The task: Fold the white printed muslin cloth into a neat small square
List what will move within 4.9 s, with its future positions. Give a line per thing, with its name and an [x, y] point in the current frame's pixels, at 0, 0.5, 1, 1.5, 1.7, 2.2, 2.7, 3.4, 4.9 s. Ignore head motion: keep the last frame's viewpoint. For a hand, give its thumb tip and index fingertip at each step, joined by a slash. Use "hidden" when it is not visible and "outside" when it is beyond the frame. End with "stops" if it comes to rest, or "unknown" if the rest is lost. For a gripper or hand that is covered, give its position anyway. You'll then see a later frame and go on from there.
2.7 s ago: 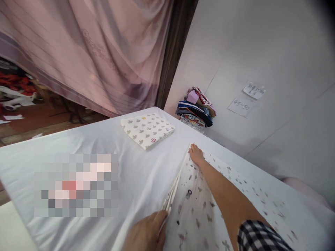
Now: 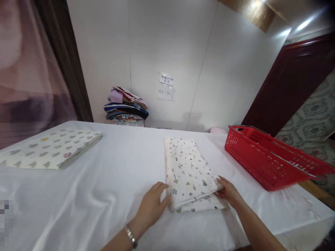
white printed muslin cloth: [188, 171] [192, 171] [191, 173] [190, 173] [190, 173] [190, 173] [190, 173] [191, 173] [167, 185]
left hand: [166, 196]/[168, 188] [177, 208]/[183, 194] [169, 209]/[178, 203] [170, 210]/[172, 202] [168, 209]/[170, 201] [167, 209]/[173, 205] [168, 210]/[170, 209] [168, 208]/[170, 205] [120, 204]/[117, 196]
right hand: [215, 179]/[216, 176] [225, 187]/[224, 182] [220, 193]/[219, 187] [220, 195]/[221, 184] [221, 195]/[223, 184] [221, 188]/[222, 187] [219, 196]/[222, 194] [218, 189]/[225, 194] [167, 222]/[159, 224]

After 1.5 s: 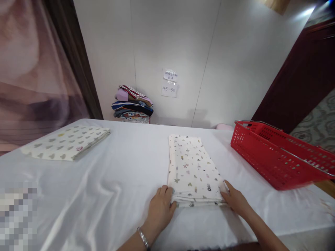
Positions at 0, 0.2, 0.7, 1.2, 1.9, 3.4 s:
white printed muslin cloth: [192, 168] [192, 168] [192, 168] [192, 169] [193, 168] [168, 179]
left hand: [171, 203]/[173, 195] [169, 202]/[172, 194] [169, 201]/[174, 198] [169, 202]/[171, 202] [169, 200]/[172, 198] [124, 194]/[122, 186]
right hand: [223, 192]/[225, 181] [224, 192]/[227, 181] [224, 184]/[226, 183] [222, 192]/[226, 191] [221, 186]/[228, 191] [167, 213]/[160, 214]

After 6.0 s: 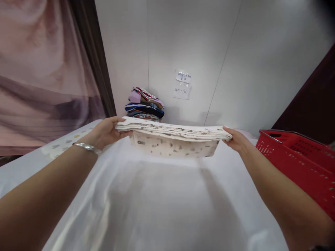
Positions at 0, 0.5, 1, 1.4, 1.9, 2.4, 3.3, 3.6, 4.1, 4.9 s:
white printed muslin cloth: [174, 138] [173, 168] [171, 181] [169, 185] [170, 186] [169, 186] [174, 183] [177, 186] [181, 188] [182, 189]
left hand: [125, 120]/[129, 122] [132, 178]/[133, 178] [124, 195]/[119, 196] [142, 153]/[136, 153] [144, 153]/[138, 153] [163, 163]/[161, 159] [113, 198]/[122, 191] [118, 209]/[122, 203] [130, 192]/[126, 193] [125, 206]/[127, 204]

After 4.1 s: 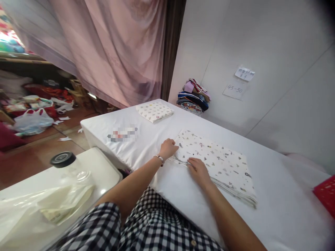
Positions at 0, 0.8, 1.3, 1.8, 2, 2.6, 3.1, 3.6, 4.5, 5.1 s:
left hand: [178, 147]/[175, 147] [175, 151]/[175, 151] [174, 157]/[174, 159] [172, 153]/[172, 156] [169, 154]/[169, 157] [168, 155]/[170, 155] [168, 156]/[170, 156] [170, 157]/[171, 157] [171, 158]/[171, 158] [170, 155]/[170, 157]

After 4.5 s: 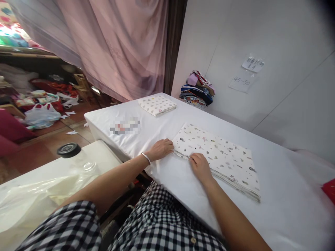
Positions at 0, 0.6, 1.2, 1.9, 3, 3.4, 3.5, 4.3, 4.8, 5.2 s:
white printed muslin cloth: [217, 155] [216, 155] [216, 156] [214, 153] [209, 148] stops
left hand: [173, 151]/[173, 151] [172, 148]/[172, 150] [172, 149]/[171, 150] [169, 146]/[173, 147] [183, 156]/[186, 148] stops
right hand: [191, 158]/[189, 160] [190, 157]/[189, 158] [189, 158]/[187, 159] [188, 158]/[187, 158] [266, 199]/[259, 191] [260, 195]/[250, 185] [259, 193]/[248, 185] [249, 186]/[242, 180] [252, 191]/[244, 187] [252, 191]/[243, 186]

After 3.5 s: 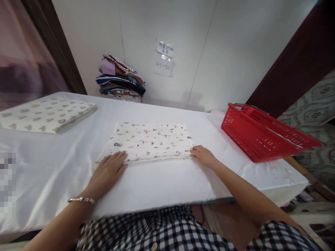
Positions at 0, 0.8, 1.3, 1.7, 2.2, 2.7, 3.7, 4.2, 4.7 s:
left hand: [125, 166]/[128, 154] [125, 166]/[128, 155] [126, 166]/[128, 155] [126, 166]/[127, 156] [126, 166]/[128, 156] [135, 166]/[138, 156] [113, 156]/[110, 147] [112, 145]/[109, 142] unknown
right hand: [196, 154]/[190, 153] [191, 153]/[186, 151] [193, 155]/[189, 155] [193, 156]/[188, 155] [198, 159]/[193, 155] [176, 163]/[171, 155] [188, 157]/[186, 149] [188, 144]/[188, 141] [182, 127]/[185, 128]

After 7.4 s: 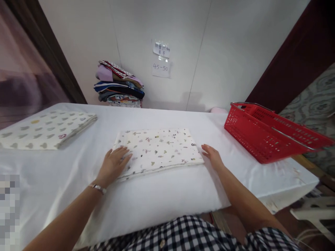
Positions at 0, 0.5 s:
left hand: [131, 157]/[130, 152] [138, 176]/[136, 163]
right hand: [205, 148]/[201, 147] [202, 159]/[205, 166]

